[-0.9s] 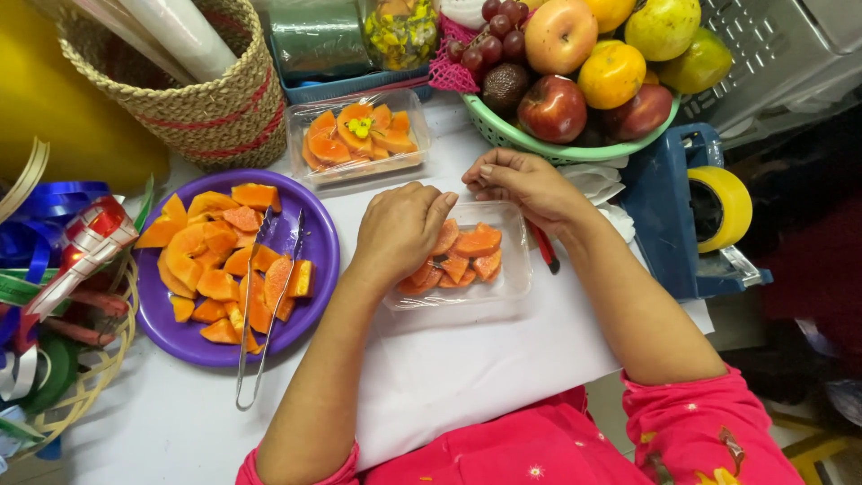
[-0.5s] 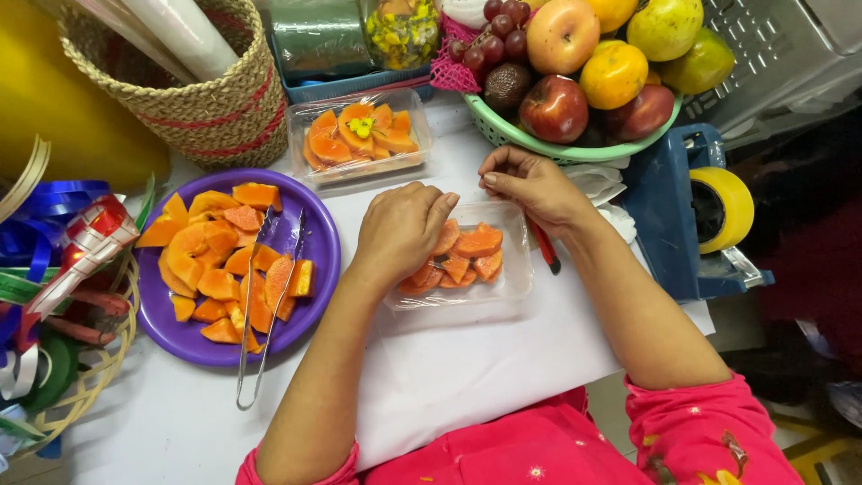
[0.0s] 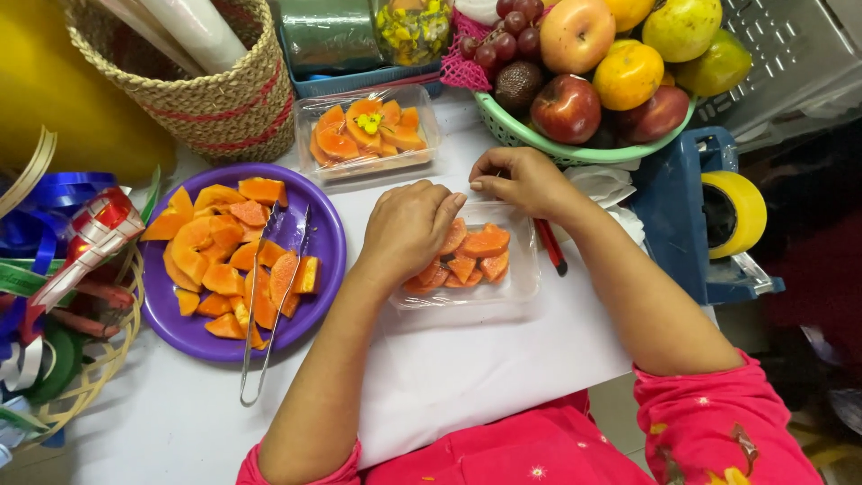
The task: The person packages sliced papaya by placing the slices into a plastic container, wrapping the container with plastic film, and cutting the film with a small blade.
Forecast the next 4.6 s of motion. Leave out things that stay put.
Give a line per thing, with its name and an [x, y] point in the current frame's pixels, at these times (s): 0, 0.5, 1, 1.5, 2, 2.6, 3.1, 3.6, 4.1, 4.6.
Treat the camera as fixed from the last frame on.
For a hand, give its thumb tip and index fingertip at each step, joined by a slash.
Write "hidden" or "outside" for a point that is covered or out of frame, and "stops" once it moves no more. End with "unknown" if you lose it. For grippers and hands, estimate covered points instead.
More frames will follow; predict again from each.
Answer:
film-wrapped clear container of papaya slices: [463, 256] [457, 266] [457, 268] [459, 268] [457, 265] [458, 240] [451, 239] stops
left hand: [460, 195]/[451, 209] [462, 203]/[454, 218] [461, 201]/[459, 192] [434, 313]/[416, 313] [437, 338]/[387, 283] [433, 245]/[394, 193] [483, 296]/[496, 247] [505, 321]/[511, 320] [489, 337]/[489, 338] [494, 340]/[492, 316]
right hand: [473, 184]/[472, 177] [479, 193]/[481, 190] [483, 202]/[475, 205] [507, 216]/[491, 206] [532, 230]/[507, 210] [543, 315]/[513, 261] [528, 289]/[514, 254] [516, 306]/[514, 261] [529, 319]/[514, 285] [517, 321]/[515, 322]

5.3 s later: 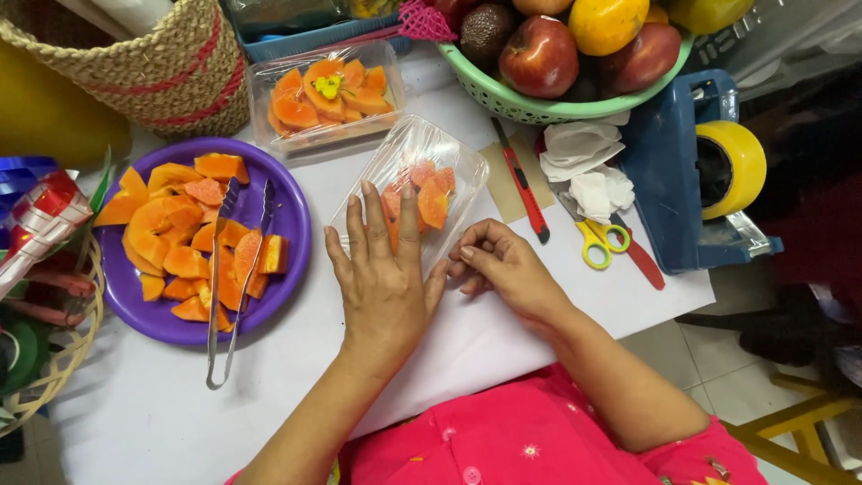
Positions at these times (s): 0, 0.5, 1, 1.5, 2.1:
left hand: [446, 260]/[408, 192] [447, 261]/[410, 194] [418, 243]/[344, 182] [390, 232]/[342, 182] [396, 237]/[344, 180]
right hand: [461, 249]/[464, 249] [449, 240]/[445, 234] [446, 238]/[445, 234] [446, 230]/[445, 224] [446, 222]/[460, 213]

